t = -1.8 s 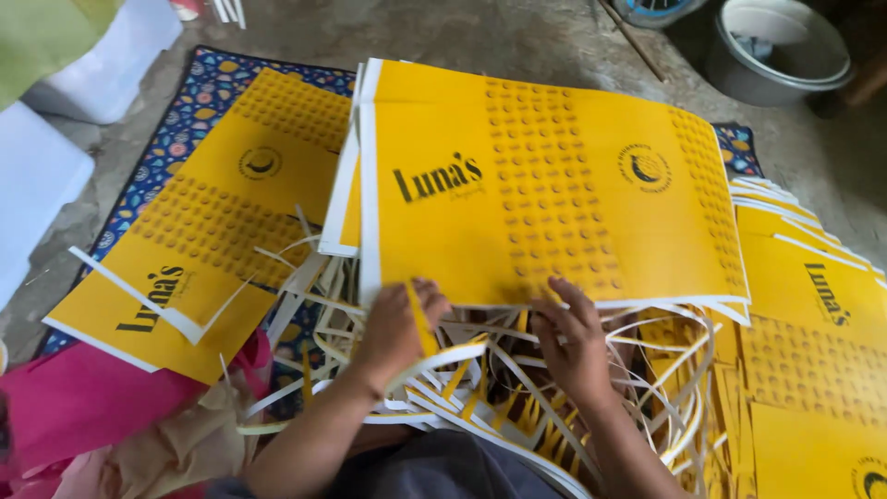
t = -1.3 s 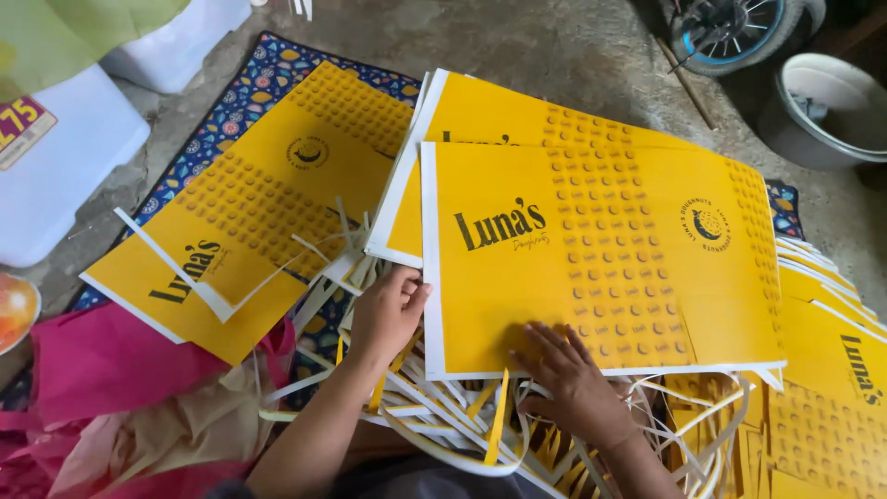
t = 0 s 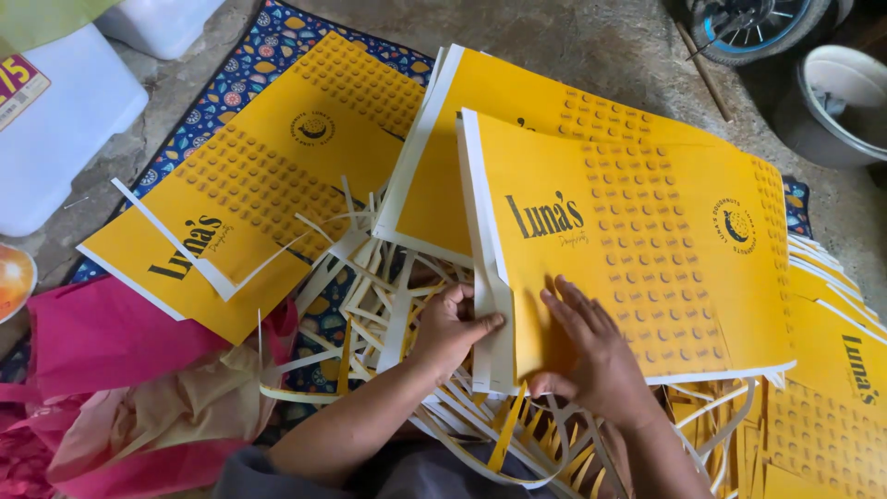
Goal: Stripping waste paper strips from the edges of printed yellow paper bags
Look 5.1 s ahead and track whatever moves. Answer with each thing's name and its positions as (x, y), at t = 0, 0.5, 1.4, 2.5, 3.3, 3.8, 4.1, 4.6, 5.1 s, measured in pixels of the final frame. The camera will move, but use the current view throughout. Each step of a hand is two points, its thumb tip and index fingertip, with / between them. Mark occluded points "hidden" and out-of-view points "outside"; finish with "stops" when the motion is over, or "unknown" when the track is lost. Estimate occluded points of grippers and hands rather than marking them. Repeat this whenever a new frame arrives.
yellow printed paper bag sheet: (644, 249) (630, 240) (643, 229) (615, 284) (622, 275) (622, 267) (629, 258) stops
short white waste paper strip: hidden hidden hidden (405, 197) (362, 223) (400, 229) hidden hidden hidden
long white waste strip with yellow tabs: hidden hidden hidden hidden (597, 410) (597, 410) (597, 410) (597, 410) (621, 392)
left hand: (503, 316)/(491, 298) (482, 286)/(469, 273) (435, 166)/(427, 150) (401, 170)/(390, 165) (392, 264)/(392, 269) (417, 298)/(420, 311) (433, 313)/(406, 285) (420, 325)/(381, 283) (512, 242)/(508, 208)
right hand: (528, 386)/(543, 292) (545, 340)/(563, 266) (596, 377)/(532, 343) (524, 263)/(532, 227) (525, 253)/(534, 220) (528, 240)/(537, 210) (538, 222)/(545, 195) (563, 227)/(562, 214) (481, 342)/(466, 361)

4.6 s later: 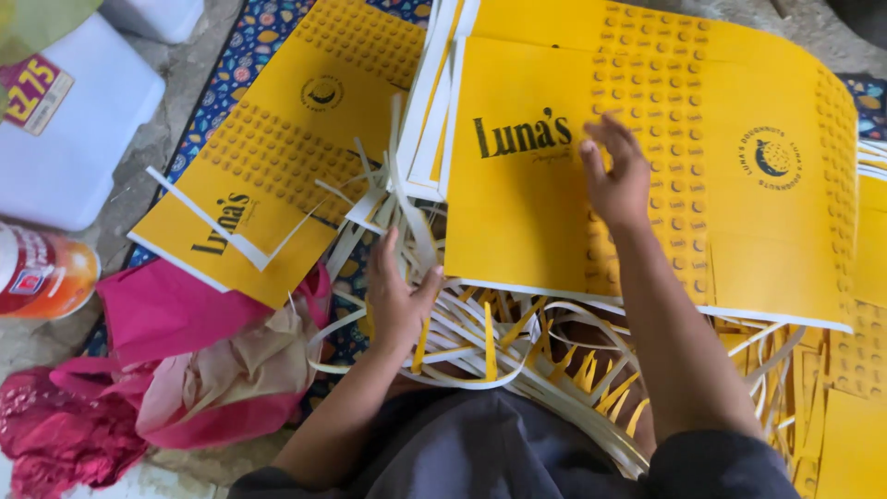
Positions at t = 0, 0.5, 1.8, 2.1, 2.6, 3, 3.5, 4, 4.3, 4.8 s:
yellow printed paper bag sheet: (658, 173) (658, 177) (658, 207) (649, 207) (648, 216) (632, 210) (628, 206) (563, 203) (556, 196) (535, 187)
long white waste strip with yellow tabs: (610, 302) (646, 302) (641, 332) (642, 337) (663, 354) (660, 350) (669, 363) (709, 370) (743, 376) (768, 409)
left hand: (440, 263)/(398, 226) (530, 171)/(523, 136) (500, 183)/(497, 147) (506, 171)/(501, 146) (634, 199)/(631, 156) (606, 197)/(601, 155) (612, 197)/(598, 148) (554, 177)/(546, 142) (697, 207)/(684, 155) (651, 211)/(658, 165)
right hand: (584, 148)/(582, 134) (507, 280)/(494, 301) (592, 324)/(572, 329) (606, 321)/(596, 330) (595, 343)/(584, 354) (617, 337)/(605, 351) (621, 358)/(600, 362) (683, 367)/(667, 374) (671, 366)/(662, 376) (746, 404)/(711, 405)

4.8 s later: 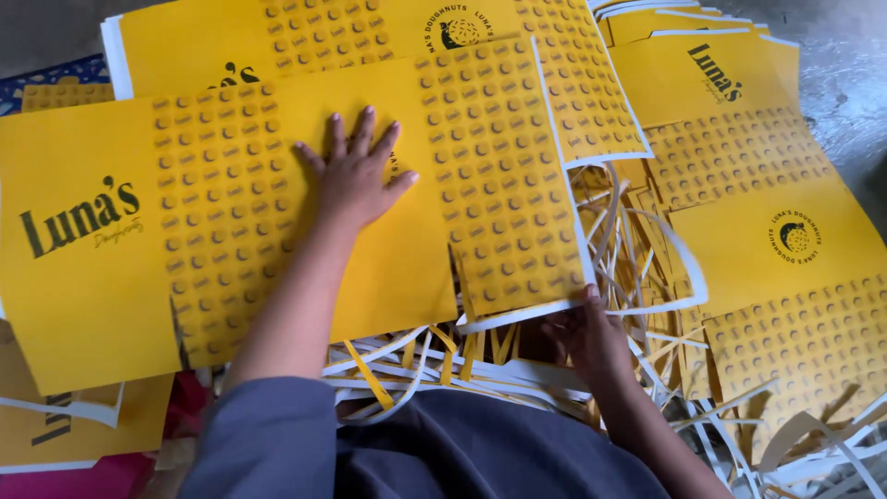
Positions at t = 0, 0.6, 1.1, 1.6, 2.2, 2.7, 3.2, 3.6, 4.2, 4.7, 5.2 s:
yellow printed paper bag sheet: (291, 211) (300, 208) (295, 213) (293, 214) (292, 218) (293, 220) (294, 220) (292, 206) (481, 85) outside (759, 218)
long white waste strip with yellow tabs: (561, 305) (578, 303) (565, 267) (565, 242) (561, 216) (589, 202) (578, 154) (598, 190) hidden hidden hidden
left hand: (408, 173)/(394, 125) (407, 181)/(394, 133) (411, 190)/(398, 144) (412, 195)/(400, 149) (412, 204)/(402, 157) (411, 207)/(403, 158) (412, 207)/(403, 160) (407, 174)/(390, 131) (540, 142)/(542, 66) (636, 302)/(687, 265) (529, 268)/(553, 238)
right hand: (586, 287)/(567, 301) (595, 283)/(576, 297) (563, 258)/(559, 269) (566, 235)/(559, 239) (554, 212)/(551, 227) (599, 197)/(608, 205) (575, 123)/(580, 114) (605, 193)/(602, 189) (733, 201)/(734, 200) (854, 374)/(859, 376) (781, 379)/(777, 384)

